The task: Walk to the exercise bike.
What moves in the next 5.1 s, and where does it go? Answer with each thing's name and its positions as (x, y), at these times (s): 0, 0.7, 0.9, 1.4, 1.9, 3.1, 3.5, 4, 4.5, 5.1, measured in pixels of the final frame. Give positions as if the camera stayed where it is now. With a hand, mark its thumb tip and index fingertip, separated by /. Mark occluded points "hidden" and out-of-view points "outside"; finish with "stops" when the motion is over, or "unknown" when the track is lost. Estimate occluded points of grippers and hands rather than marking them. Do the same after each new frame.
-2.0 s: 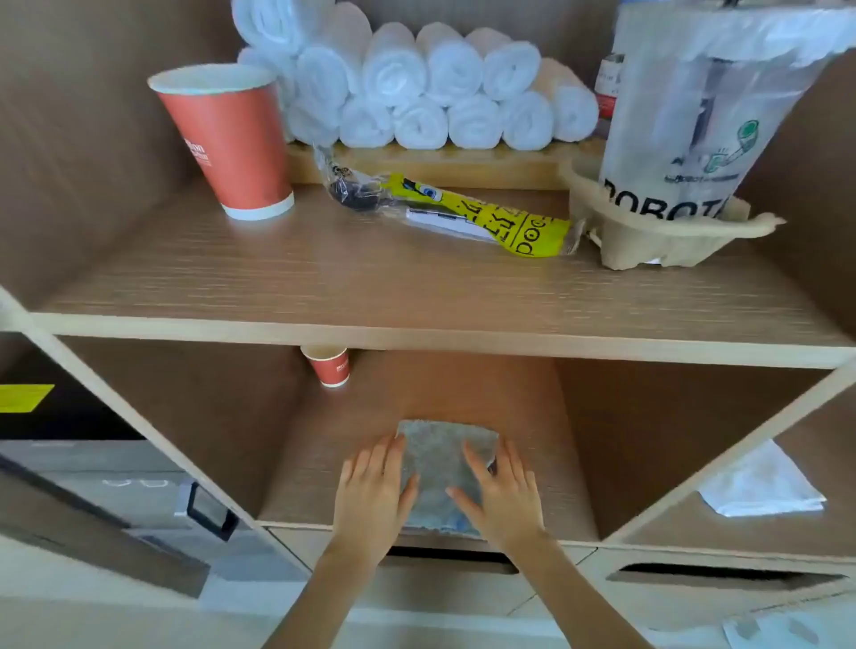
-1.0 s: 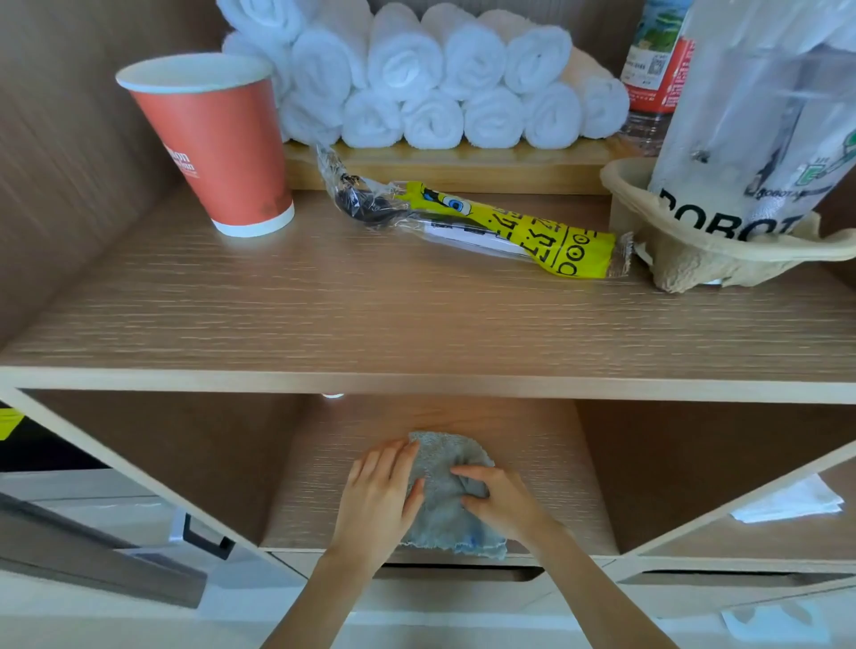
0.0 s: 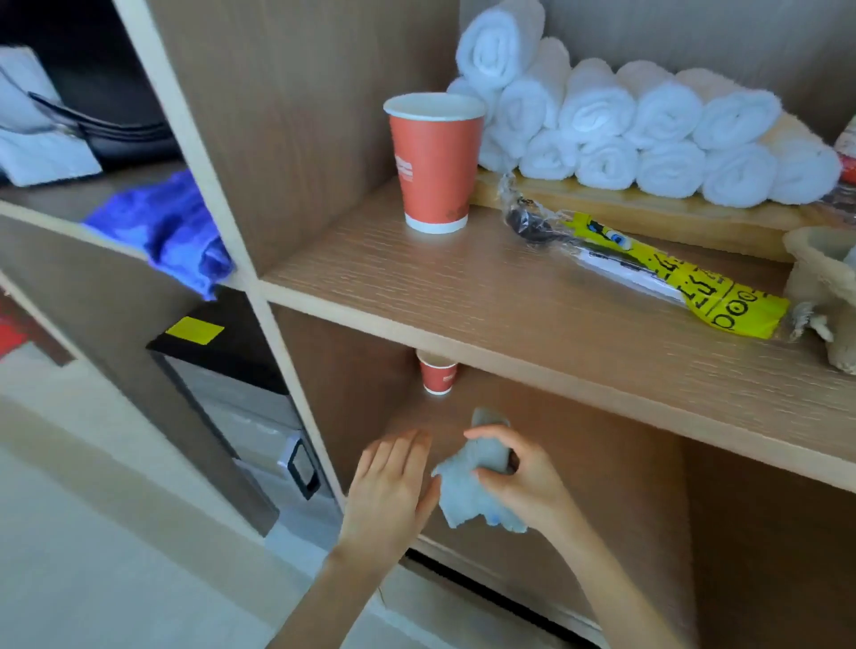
light blue-grey rag: (476, 476) outside outside hidden hidden hidden hidden hidden hidden hidden
left hand: (436, 476)/(426, 442) outside unknown
right hand: (480, 475)/(461, 441) outside unknown

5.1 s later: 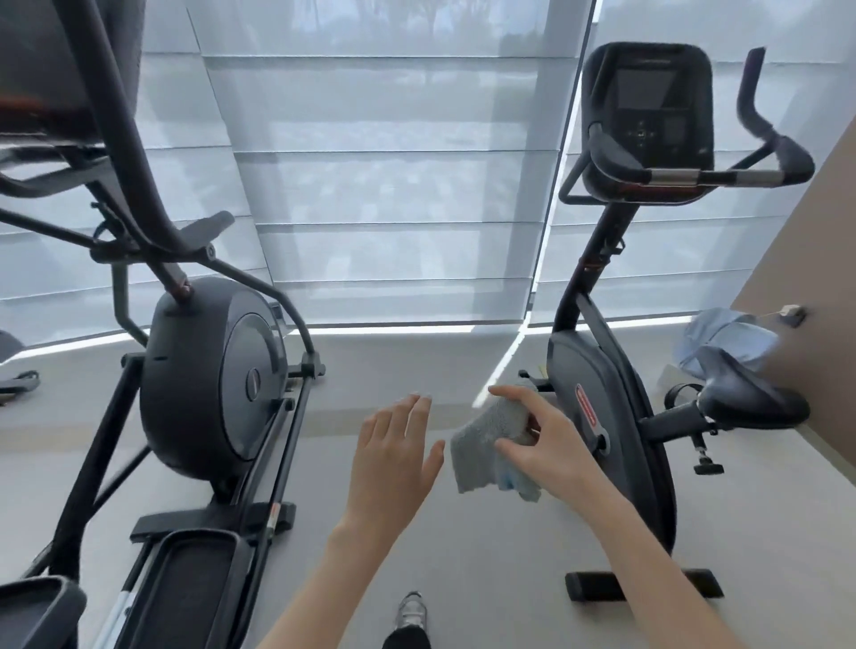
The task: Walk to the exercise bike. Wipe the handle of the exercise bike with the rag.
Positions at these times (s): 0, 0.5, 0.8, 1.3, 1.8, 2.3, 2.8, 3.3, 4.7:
light blue-grey rag: (492, 444) (460, 260) (456, 228) (460, 179) (483, 156) (536, 124) (558, 85) (588, 27) (612, 56)
left hand: (436, 443)/(422, 400) (428, 261)/(421, 245) (429, 229)/(423, 217) (440, 181)/(435, 173) (470, 154)/(471, 148) (536, 124)/(543, 116) (575, 87)/(588, 73) (582, 82)/(598, 72) (586, 88)/(600, 82)
right hand: (500, 441)/(484, 391) (466, 262)/(459, 233) (460, 230)/(454, 207) (464, 181)/(459, 162) (486, 158)/(486, 142) (540, 128)/(543, 107) (561, 88)/(567, 58) (586, 26)/outside (608, 59)/(621, 48)

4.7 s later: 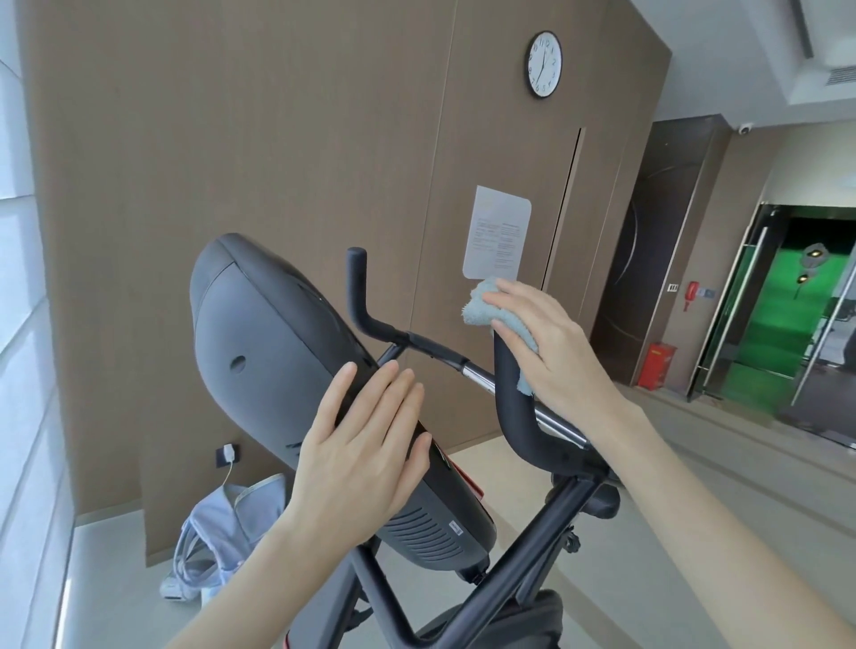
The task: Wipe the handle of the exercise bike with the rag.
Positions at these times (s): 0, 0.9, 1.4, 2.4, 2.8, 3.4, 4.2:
light blue-grey rag: (498, 318) (525, 363) (515, 369) (509, 331) (517, 408) (525, 427) (542, 425)
right hand: (497, 328)/(485, 297) (520, 422)/(500, 383) (510, 415)/(491, 370) (468, 366)/(491, 349) (500, 426)/(499, 418) (506, 446)/(513, 443) (541, 437)/(544, 379)

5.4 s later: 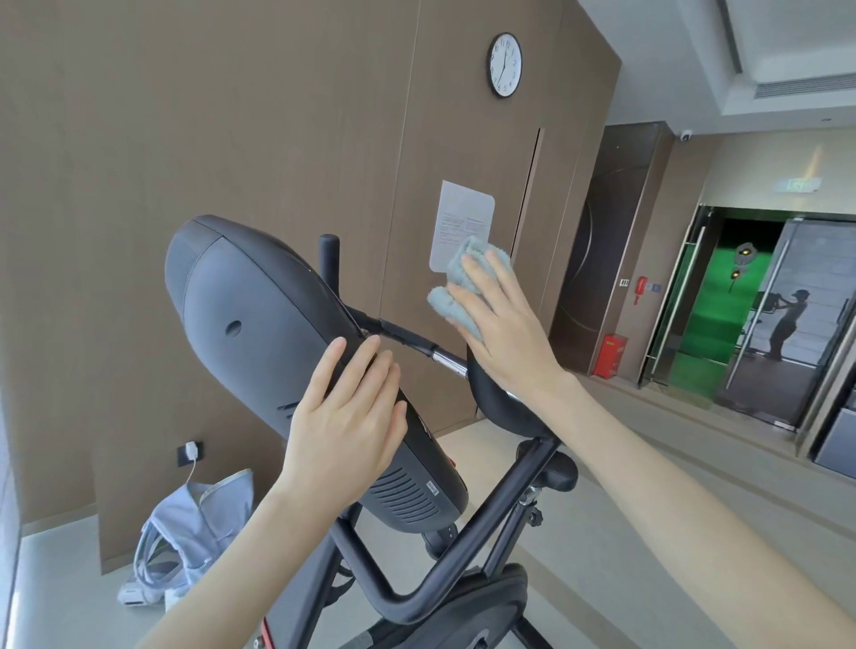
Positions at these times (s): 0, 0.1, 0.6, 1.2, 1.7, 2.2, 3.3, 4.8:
light blue-grey rag: (468, 285) (474, 303) (498, 351) (465, 294) (496, 393) (500, 335) (530, 352) (551, 299)
left hand: (389, 384)/(372, 358) (388, 386)/(371, 360) (387, 384)/(372, 359) (390, 384)/(374, 361) (394, 384)/(375, 362) (391, 385)/(376, 360) (388, 386)/(375, 360) (411, 400)/(396, 365)
right hand: (460, 316)/(455, 288) (468, 343)/(462, 319) (487, 373)/(490, 353) (457, 297)/(456, 291) (499, 425)/(486, 376) (489, 319)/(507, 274) (537, 334)/(541, 302) (535, 315)/(528, 290)

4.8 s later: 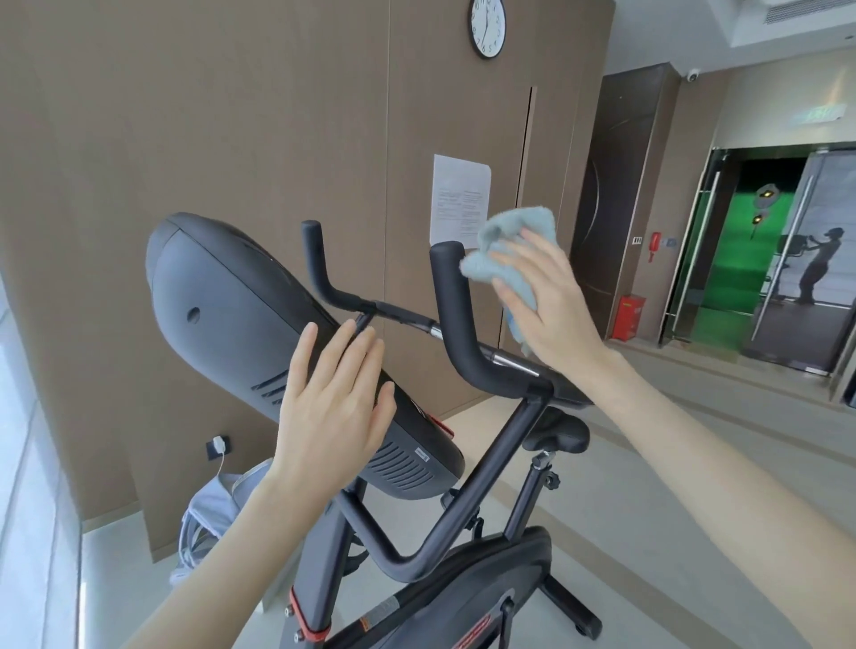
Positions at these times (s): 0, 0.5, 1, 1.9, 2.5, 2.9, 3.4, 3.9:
light blue-grey rag: (511, 257) (497, 354) (466, 286) (468, 308) (488, 342) (512, 384) (492, 377) (483, 288)
left hand: (379, 369)/(364, 338) (459, 375)/(451, 327) (457, 377)/(449, 330) (452, 382)/(451, 329) (447, 376)/(451, 325) (449, 377)/(452, 328) (449, 380)/(451, 333) (461, 380)/(453, 331)
right hand: (495, 275)/(490, 251) (488, 352)/(476, 316) (466, 264)/(439, 251) (465, 300)/(440, 274) (505, 363)/(474, 331) (529, 406)/(501, 397) (503, 399)/(473, 383) (483, 263)/(459, 250)

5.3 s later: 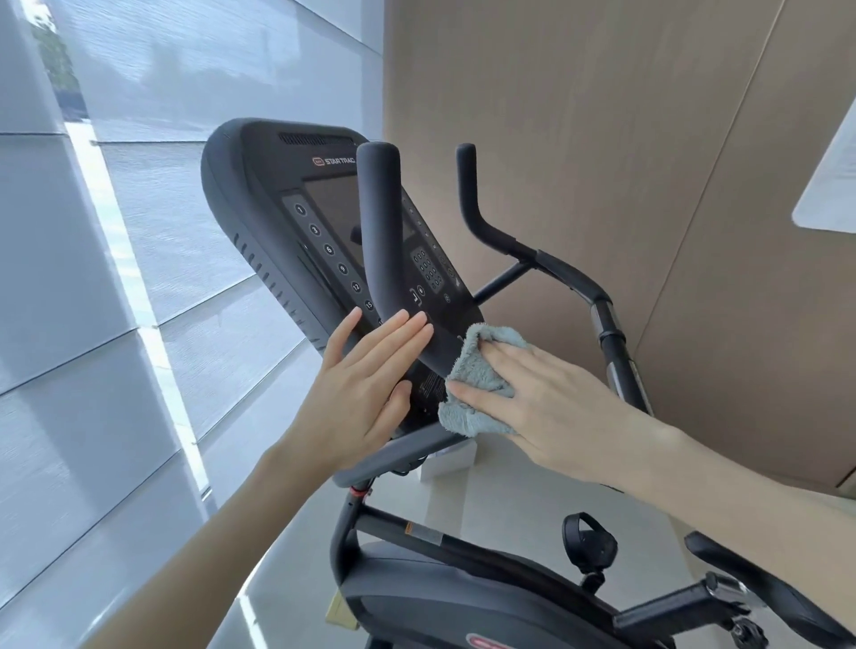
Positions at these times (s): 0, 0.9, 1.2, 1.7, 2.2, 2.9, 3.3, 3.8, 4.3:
light blue-grey rag: (481, 380) (488, 381) (528, 392) (500, 360) (453, 363) (620, 350) (547, 391) (548, 404) (586, 419)
left hand: (398, 374)/(423, 326) (404, 374)/(426, 328) (395, 371)/(423, 327) (391, 370)/(422, 324) (397, 373)/(424, 326) (450, 410)/(468, 363) (476, 422)/(488, 384) (464, 418)/(482, 390) (469, 419)/(483, 388)
right hand: (507, 417)/(465, 380) (512, 405)/(469, 391) (523, 395)/(504, 394) (480, 335)/(473, 371) (453, 401)/(434, 334) (635, 322)/(610, 318) (553, 422)/(527, 378) (555, 434)/(520, 373) (577, 458)/(558, 390)

